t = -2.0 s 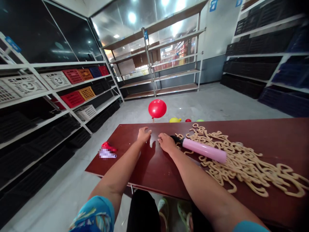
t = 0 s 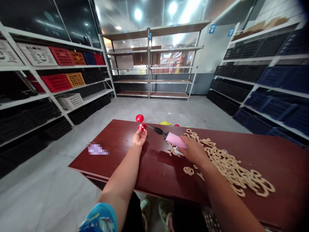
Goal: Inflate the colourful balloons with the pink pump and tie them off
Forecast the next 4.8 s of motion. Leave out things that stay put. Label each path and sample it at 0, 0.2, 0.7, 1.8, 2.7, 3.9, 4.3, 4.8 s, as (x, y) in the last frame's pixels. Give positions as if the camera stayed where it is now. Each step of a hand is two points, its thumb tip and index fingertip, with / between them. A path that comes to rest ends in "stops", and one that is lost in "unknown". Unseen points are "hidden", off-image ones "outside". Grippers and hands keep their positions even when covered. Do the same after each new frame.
red Hello Kitty balloon: (142, 126) (136, 127) (136, 125) (136, 133) (135, 125) (126, 84) (128, 81) (130, 105)
pink hand pump: (175, 140) (166, 139) (167, 140) (167, 141) (165, 139) (168, 136) (171, 137) (167, 138)
left hand: (142, 128)/(141, 126) (138, 127)/(138, 125) (141, 126)/(140, 125) (138, 124)/(145, 125) (140, 115)/(141, 123) (141, 92)/(138, 104) (142, 90)/(139, 101) (146, 107)/(144, 117)
right hand: (179, 148)/(180, 138) (170, 145)/(169, 135) (171, 147)/(171, 137) (170, 148)/(170, 138) (170, 147)/(172, 141) stops

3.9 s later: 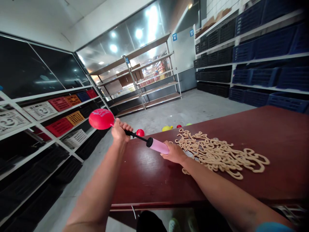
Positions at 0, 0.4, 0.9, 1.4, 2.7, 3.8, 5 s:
red Hello Kitty balloon: (101, 119) (102, 116) (113, 131) (102, 123) (118, 132) (106, 132) (84, 125)
left hand: (118, 118)/(119, 128) (119, 115)/(120, 125) (129, 127)/(130, 135) (121, 123)/(121, 132) (135, 130)/(138, 137) (128, 127)/(130, 136) (118, 128)/(115, 129)

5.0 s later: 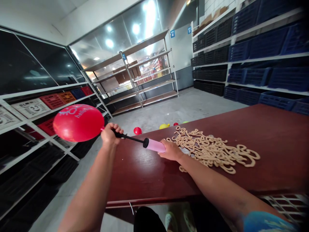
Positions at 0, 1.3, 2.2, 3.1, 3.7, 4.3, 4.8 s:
red Hello Kitty balloon: (79, 123) (90, 127) (73, 117) (66, 124) (112, 126) (84, 127) (101, 129)
left hand: (115, 126)/(112, 127) (122, 129)/(118, 131) (114, 124)/(110, 126) (112, 124)/(108, 125) (138, 129)/(136, 132) (123, 126)/(120, 129) (129, 130)/(126, 132)

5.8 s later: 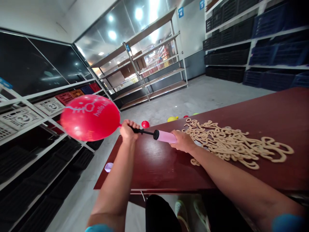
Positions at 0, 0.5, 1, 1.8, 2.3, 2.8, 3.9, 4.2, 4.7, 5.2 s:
red Hello Kitty balloon: (90, 118) (106, 116) (93, 127) (120, 123) (75, 128) (119, 122) (93, 120) (76, 123) (116, 124) (87, 112)
left hand: (131, 122)/(128, 124) (137, 120)/(134, 122) (128, 122)/(125, 124) (145, 125)/(143, 127) (120, 119)/(118, 121) (143, 124)/(141, 127) (131, 122)/(129, 125) (123, 118)/(121, 120) (142, 123)/(139, 126) (130, 119)/(128, 122)

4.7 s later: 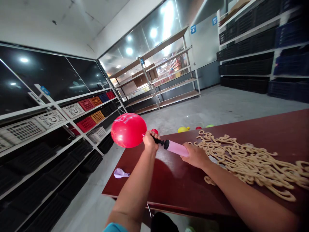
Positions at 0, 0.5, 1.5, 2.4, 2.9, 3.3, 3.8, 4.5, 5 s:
red Hello Kitty balloon: (129, 130) (106, 118) (116, 130) (144, 134) (167, 131) (181, 120) (171, 117) (154, 131) (174, 123)
pink hand pump: (175, 148) (179, 145) (178, 146) (221, 153) (208, 157) stops
beige tie band: hidden hidden hidden hidden hidden hidden hidden (186, 143) (179, 151)
left hand: (153, 131)/(150, 134) (142, 126)/(140, 129) (151, 132)/(148, 133) (165, 149)/(164, 149) (185, 156)/(184, 159) (184, 151)/(186, 156) (175, 145)/(176, 149) (165, 141)/(167, 144) (172, 143)/(176, 145)
right hand: (184, 154)/(184, 147) (185, 153)/(185, 147) (186, 153)/(186, 147) (192, 148)/(194, 144) (176, 155)/(176, 154) (180, 146)/(179, 148) (180, 148)/(179, 145) (185, 147)/(186, 147) (182, 153)/(181, 153)

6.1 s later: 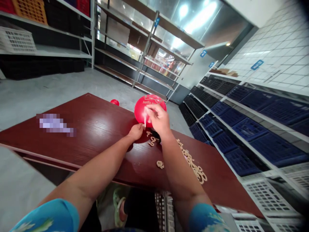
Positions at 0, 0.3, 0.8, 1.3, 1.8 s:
red Hello Kitty balloon: (150, 109) (146, 107) (145, 103) (154, 105) (146, 105)
beige tie band: (145, 119) (139, 123) (145, 124) (143, 123) (142, 125)
left hand: (146, 125)/(146, 129) (142, 122)/(140, 124) (148, 126)/(146, 126) (145, 124)/(145, 126) (140, 123)/(141, 127)
right hand: (149, 111)/(148, 107) (150, 121)/(146, 125) (146, 127)/(143, 125) (147, 127)/(146, 128) (147, 130)/(144, 128)

